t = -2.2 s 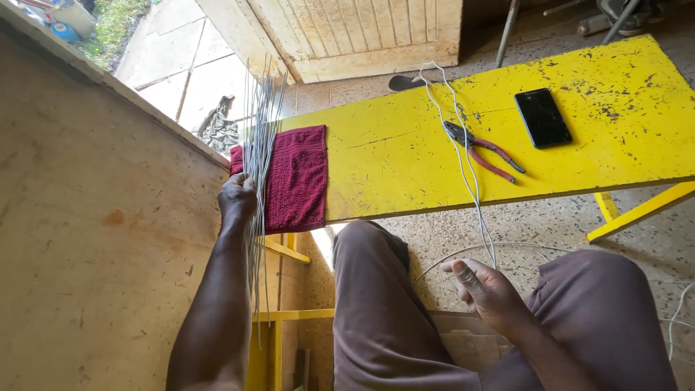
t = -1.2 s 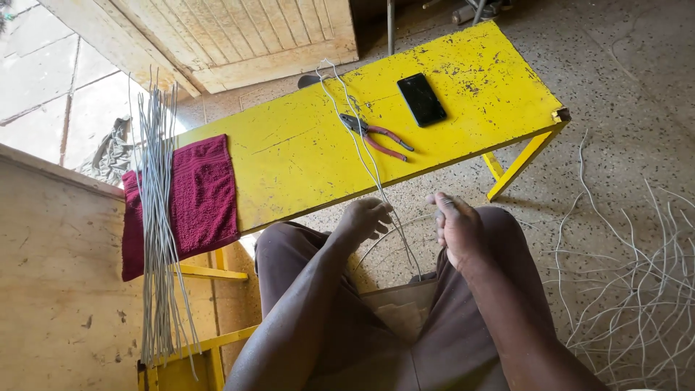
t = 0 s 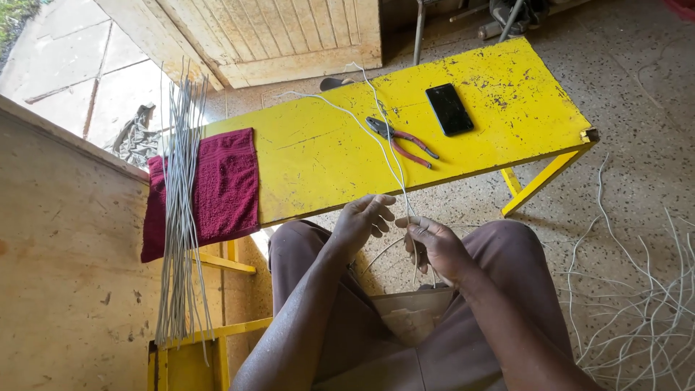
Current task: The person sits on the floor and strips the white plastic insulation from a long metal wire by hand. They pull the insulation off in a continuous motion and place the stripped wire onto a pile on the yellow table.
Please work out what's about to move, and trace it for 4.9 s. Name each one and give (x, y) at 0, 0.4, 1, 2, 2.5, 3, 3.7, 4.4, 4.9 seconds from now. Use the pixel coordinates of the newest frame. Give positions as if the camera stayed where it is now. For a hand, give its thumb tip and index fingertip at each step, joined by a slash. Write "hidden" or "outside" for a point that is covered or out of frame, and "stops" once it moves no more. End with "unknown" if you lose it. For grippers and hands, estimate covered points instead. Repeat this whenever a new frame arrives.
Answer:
long grey-white wire: (407, 212) (386, 221) (381, 265) (397, 285) (396, 291) (395, 272) (404, 274) (382, 253) (399, 238)
left hand: (382, 197)/(393, 201) (376, 188)/(387, 188) (320, 179)/(333, 185) (308, 143)/(314, 167) (297, 146)/(312, 164) (297, 153)/(331, 164) (287, 151)/(297, 171) (288, 157)/(303, 182) (297, 155)/(329, 167)
right hand: (410, 228)/(396, 225) (399, 242)/(387, 245) (448, 281)/(448, 263) (435, 323)/(419, 293) (428, 329)/(416, 298) (433, 305)/(407, 271) (428, 291)/(417, 282) (389, 265)/(372, 238) (407, 248)/(387, 225)

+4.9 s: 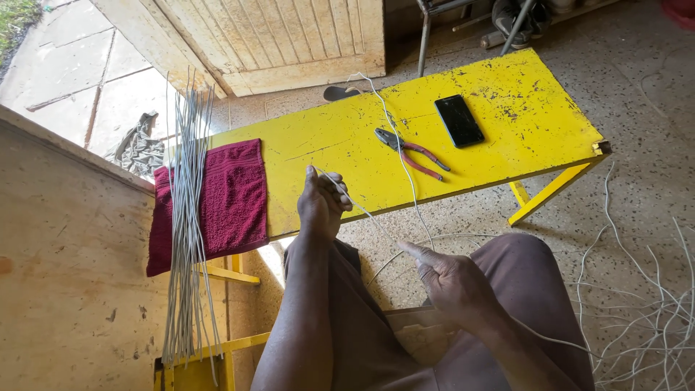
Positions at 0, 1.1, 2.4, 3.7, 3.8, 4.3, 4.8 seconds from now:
long grey-white wire: (413, 252) (421, 236) (425, 248) (435, 246) (437, 248) (444, 249) (450, 241)
left hand: (308, 167)/(341, 179) (297, 160)/(322, 173) (337, 158)/(346, 156) (354, 169)/(375, 187) (359, 171)/(373, 186) (362, 169)/(377, 183) (368, 166)/(393, 183)
right hand: (423, 264)/(402, 240) (425, 238)/(411, 228) (442, 267)/(420, 234) (459, 269)/(431, 238) (456, 270)/(435, 242) (461, 261)/(442, 237) (460, 255)/(445, 235)

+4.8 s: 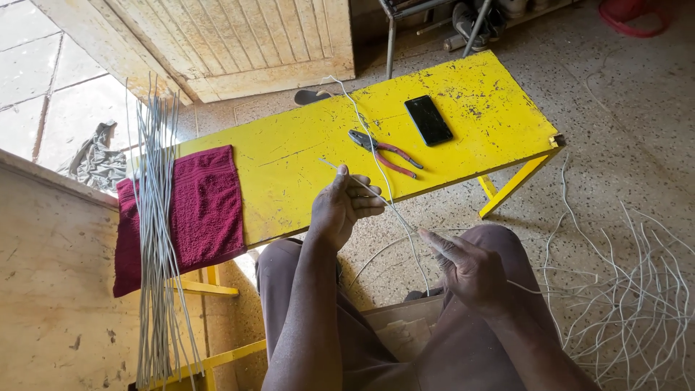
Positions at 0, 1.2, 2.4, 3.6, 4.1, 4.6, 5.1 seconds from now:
long grey-white wire: (426, 236) (421, 240) (380, 256) (414, 239) (433, 226) (414, 237) (366, 247)
left hand: (342, 167)/(368, 182) (342, 169)/(358, 185) (291, 172)/(315, 186) (316, 163)/(341, 185) (314, 161)/(341, 174) (293, 163)/(316, 188) (248, 171)/(278, 186)
right hand: (436, 248)/(421, 230) (427, 254)/(420, 240) (391, 275)/(374, 245) (426, 259)/(413, 241) (437, 238)/(429, 227) (423, 233)/(433, 245) (379, 252)/(359, 241)

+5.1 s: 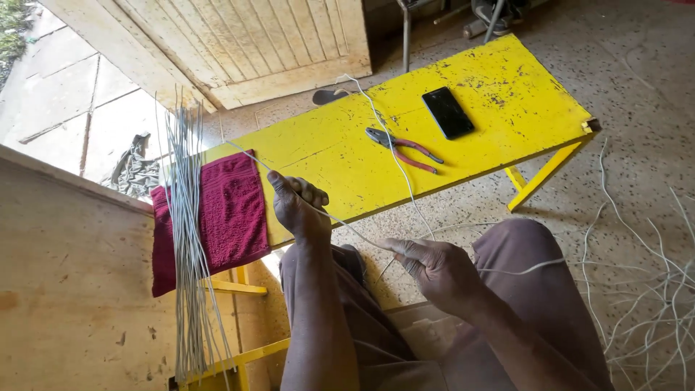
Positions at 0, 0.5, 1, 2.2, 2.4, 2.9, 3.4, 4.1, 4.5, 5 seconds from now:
long grey-white wire: (386, 247) (395, 248) (401, 239) (408, 248) (405, 252) (405, 244) (397, 253) (433, 231) (431, 229) (413, 257)
left hand: (268, 176)/(297, 188) (284, 170)/(307, 180) (315, 172)/(332, 174) (247, 179)/(273, 192) (245, 184)/(273, 198) (262, 178)/(291, 191) (262, 181)/(285, 193) (331, 173)/(361, 182) (329, 170)/(360, 179) (296, 178)/(325, 194)
right hand: (399, 252)/(378, 240) (404, 260)/(393, 238) (406, 245)/(390, 234) (415, 256)/(401, 237) (413, 262)/(397, 245) (416, 260)/(405, 231) (408, 267)/(395, 241) (442, 241)/(427, 224) (443, 241)/(427, 222) (426, 283)/(411, 255)

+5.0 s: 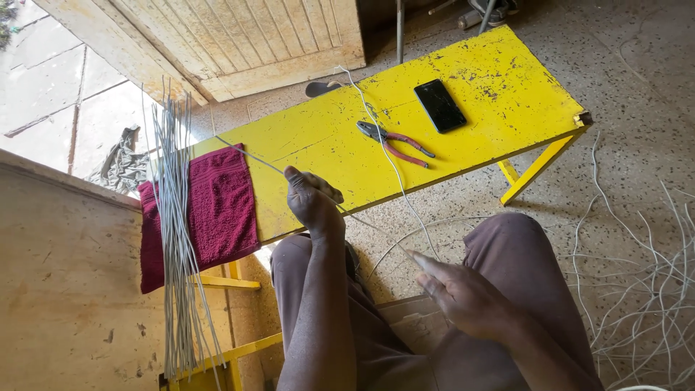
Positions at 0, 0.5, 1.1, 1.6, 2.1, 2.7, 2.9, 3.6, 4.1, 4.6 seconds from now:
long grey-white wire: (406, 251) (429, 244) (460, 217) (415, 240) (384, 271) (399, 265) (413, 249) (428, 241) (420, 254) (416, 261)
left hand: (288, 171)/(317, 188) (301, 171)/(332, 186) (265, 178)/(288, 188) (232, 185)/(252, 197) (226, 172)/(253, 182) (219, 163)/(251, 160) (213, 156)/(243, 157) (227, 145)/(254, 143) (260, 148)/(265, 148) (271, 160)/(296, 185)
right hand: (419, 277)/(405, 248) (445, 269)/(437, 237) (473, 226)/(475, 220) (431, 265)/(413, 236) (407, 309)/(389, 271) (424, 306)/(405, 271) (440, 280)/(420, 255) (448, 270)/(435, 250) (435, 282)/(424, 259) (434, 298)/(425, 263)

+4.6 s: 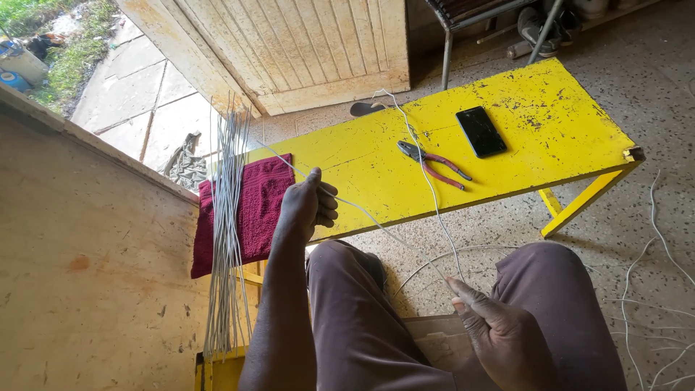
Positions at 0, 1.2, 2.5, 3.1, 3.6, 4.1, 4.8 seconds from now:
long grey-white wire: (442, 275) (445, 277) (397, 281) (384, 288) (377, 294) (395, 284) (404, 273)
left hand: (314, 169)/(335, 193) (337, 167)/(354, 181) (316, 141)/(331, 168) (314, 134)/(312, 169) (300, 141)/(314, 173) (300, 148)/(324, 167) (304, 158)/(326, 174)
right hand: (457, 312)/(450, 278) (454, 308)/(448, 282) (423, 323)/(400, 297) (415, 339)/(402, 294) (399, 352)/(391, 310) (422, 331)/(409, 301) (430, 321)/(424, 281)

